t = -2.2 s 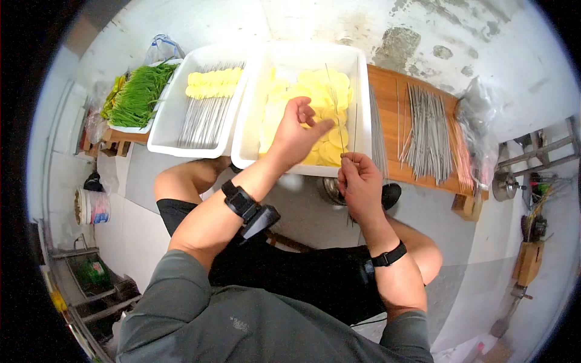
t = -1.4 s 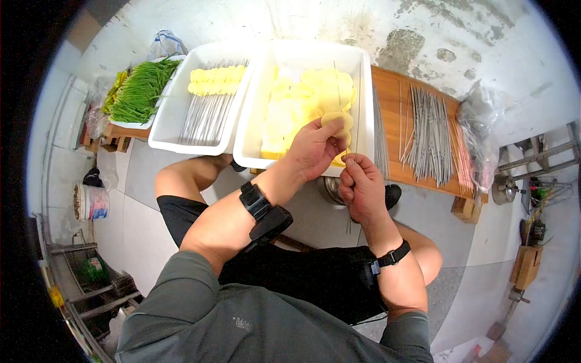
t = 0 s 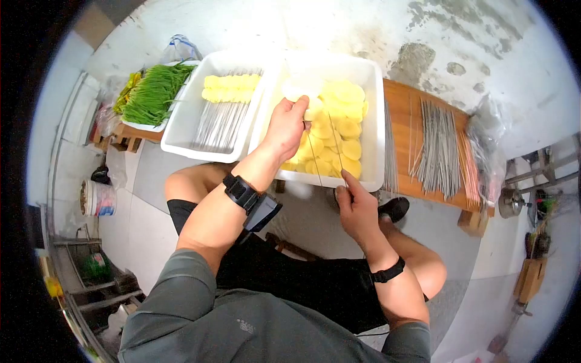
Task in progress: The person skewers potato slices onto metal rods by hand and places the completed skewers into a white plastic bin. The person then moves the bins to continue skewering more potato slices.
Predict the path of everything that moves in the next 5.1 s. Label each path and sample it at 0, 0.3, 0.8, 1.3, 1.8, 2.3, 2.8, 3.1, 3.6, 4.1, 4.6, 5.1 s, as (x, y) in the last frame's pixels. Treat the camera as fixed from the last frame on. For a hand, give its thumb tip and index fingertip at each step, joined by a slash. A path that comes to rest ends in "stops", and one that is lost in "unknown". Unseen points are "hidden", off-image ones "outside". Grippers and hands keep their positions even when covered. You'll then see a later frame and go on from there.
pair of metal skewers with potato slices: (320, 130) (312, 124) (310, 122) (313, 124) (315, 123) (315, 124) (317, 126) (318, 127) (318, 127) (326, 131) (327, 132) (332, 132)
left hand: (307, 94)/(315, 94) (302, 87)/(309, 87) (300, 81)/(308, 80) (304, 82)/(313, 78) (308, 83)/(313, 78) (306, 84)/(309, 75) (310, 90)/(314, 83) (313, 89)/(317, 87) (314, 88)/(320, 85) (322, 96)/(325, 85) (322, 95)/(326, 84) (321, 92)/(332, 86)
right hand: (342, 186)/(344, 172) (336, 190)/(339, 175) (337, 190)/(337, 178) (339, 189)/(339, 179) (339, 190)/(337, 182) (338, 189)/(336, 181) (337, 188)/(333, 182) (338, 189)/(337, 181) (338, 186)/(337, 178) (340, 184)/(338, 178) (341, 185)/(336, 183) (346, 180)/(343, 176)

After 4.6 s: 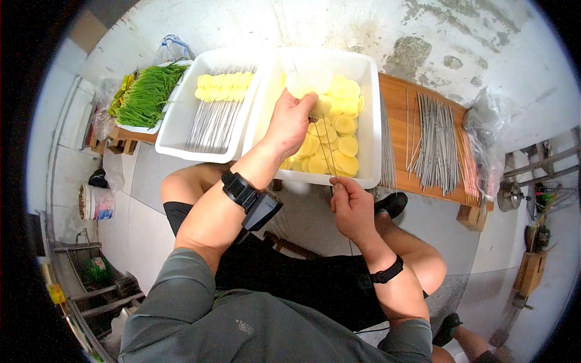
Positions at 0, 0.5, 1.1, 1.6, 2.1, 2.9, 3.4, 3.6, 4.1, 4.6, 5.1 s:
pair of metal skewers with potato slices: (321, 129) (326, 129) (320, 128) (328, 142) (218, 89) (238, 104) hidden hidden hidden hidden hidden
left hand: (316, 91)/(319, 80) (314, 88)/(325, 82) (309, 85)/(321, 88) (319, 103)/(329, 107) (220, 53)/(223, 55) (233, 98)/(233, 101) (236, 106)/(234, 112) (234, 106)/(233, 109) (232, 103)/(232, 105) (229, 98)/(229, 98) (240, 103)/(238, 111)
right hand: (337, 183)/(332, 181) (342, 178)/(338, 173) (338, 176)/(337, 169) (336, 171)/(332, 166) (339, 156)/(340, 147) (323, 146)/(325, 141) (322, 149)/(323, 145) (321, 150)/(322, 145) (320, 151)/(320, 147) stops

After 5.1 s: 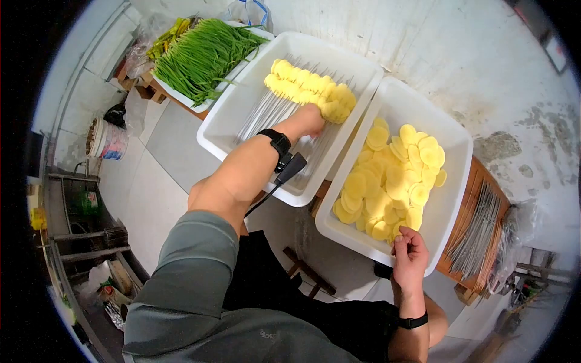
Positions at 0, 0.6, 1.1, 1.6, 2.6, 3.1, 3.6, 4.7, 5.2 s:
left hand: (320, 120)/(315, 127) (323, 115)/(319, 117) (324, 111)/(321, 107) (309, 112)/(304, 114) (321, 110)/(310, 115) (315, 110)/(311, 112) (309, 113)/(305, 115) (299, 104)/(290, 108) (289, 90)/(290, 87)

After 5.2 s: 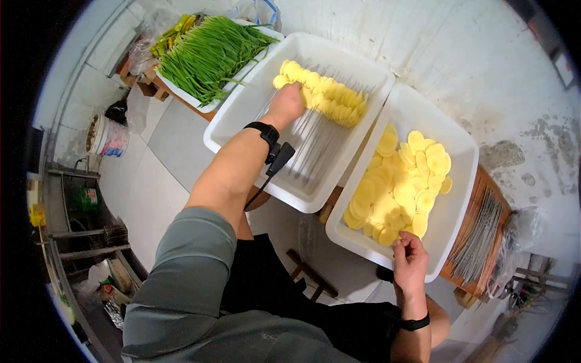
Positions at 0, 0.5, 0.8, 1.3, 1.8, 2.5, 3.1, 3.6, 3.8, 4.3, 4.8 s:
bunch of thin metal skewers: hidden hidden hidden hidden hidden hidden hidden hidden hidden (468, 246) (474, 273)
left hand: (299, 93)/(300, 89) (294, 102)/(290, 102) (301, 100)/(292, 97) (315, 88)/(292, 67) (348, 100)/(345, 74) (356, 113)/(359, 88) (353, 117)/(361, 87) (403, 155)/(400, 143) (401, 204)/(399, 192) (404, 192)/(411, 172) (407, 195)/(415, 176)
right hand: (397, 241)/(400, 235) (397, 241)/(400, 234) (397, 242)/(400, 235) (396, 243)/(399, 236) (395, 244)/(399, 237) (395, 245)/(398, 238) (429, 246)/(432, 238) (446, 237)/(449, 236) (447, 237)/(448, 236) (471, 243)/(467, 243) (458, 290)/(459, 284)

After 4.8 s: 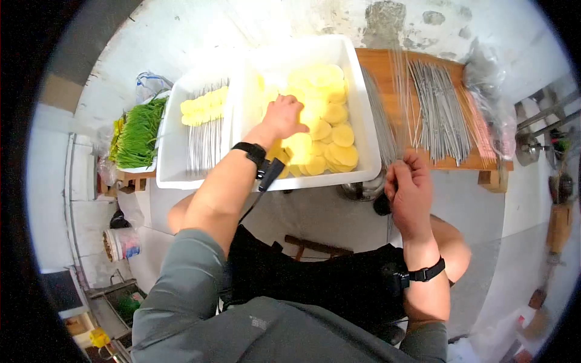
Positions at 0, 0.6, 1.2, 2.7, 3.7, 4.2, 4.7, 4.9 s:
bunch of thin metal skewers: (402, 129) (345, 147) (339, 152) (331, 153) (335, 156) (335, 157) (358, 143) (371, 140)
round yellow potato slice: (292, 105) (296, 104) (276, 102) (265, 102) (284, 110) (288, 111) (330, 123) (350, 118)
left hand: (302, 120)/(299, 102) (294, 101)/(293, 100) (277, 104)/(280, 98) (271, 100)/(274, 93) (287, 104)/(289, 98) (290, 107)/(287, 99) (297, 100)/(299, 103) (285, 120)/(278, 111)
right hand: (397, 160)/(397, 154) (353, 184)/(354, 183) (343, 189)/(346, 187) (343, 192)/(341, 188) (338, 190)/(338, 187) (336, 192)/(336, 190) (354, 170)/(352, 168) (365, 165)/(364, 163)

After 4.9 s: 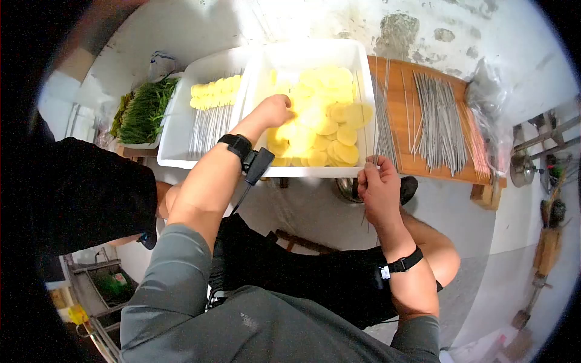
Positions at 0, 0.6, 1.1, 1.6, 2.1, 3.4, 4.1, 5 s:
bunch of thin metal skewers: (374, 138) (370, 140) (333, 147) (333, 145) (333, 144) (335, 144) (340, 142) (341, 134)
round yellow potato slice: (357, 115) (350, 119) (312, 142) (313, 140) (312, 140) (315, 136) (315, 132) (322, 114)
round yellow potato slice: hidden (298, 110) (287, 101) (280, 95) (278, 94) (288, 100) (298, 107) (315, 91)
left hand: (293, 113)/(287, 104) (300, 111)/(294, 109) (288, 101)/(291, 96) (284, 97)/(286, 90) (282, 95)/(287, 88) (292, 97)/(296, 93) (307, 107)/(303, 97) (320, 120)/(315, 118)
right hand: (366, 161)/(366, 159) (362, 164)/(362, 162) (337, 180)/(336, 180) (338, 181)/(337, 179) (338, 181)/(336, 178) (335, 178)/(335, 177) (337, 174)/(336, 172) (338, 168)/(337, 165)

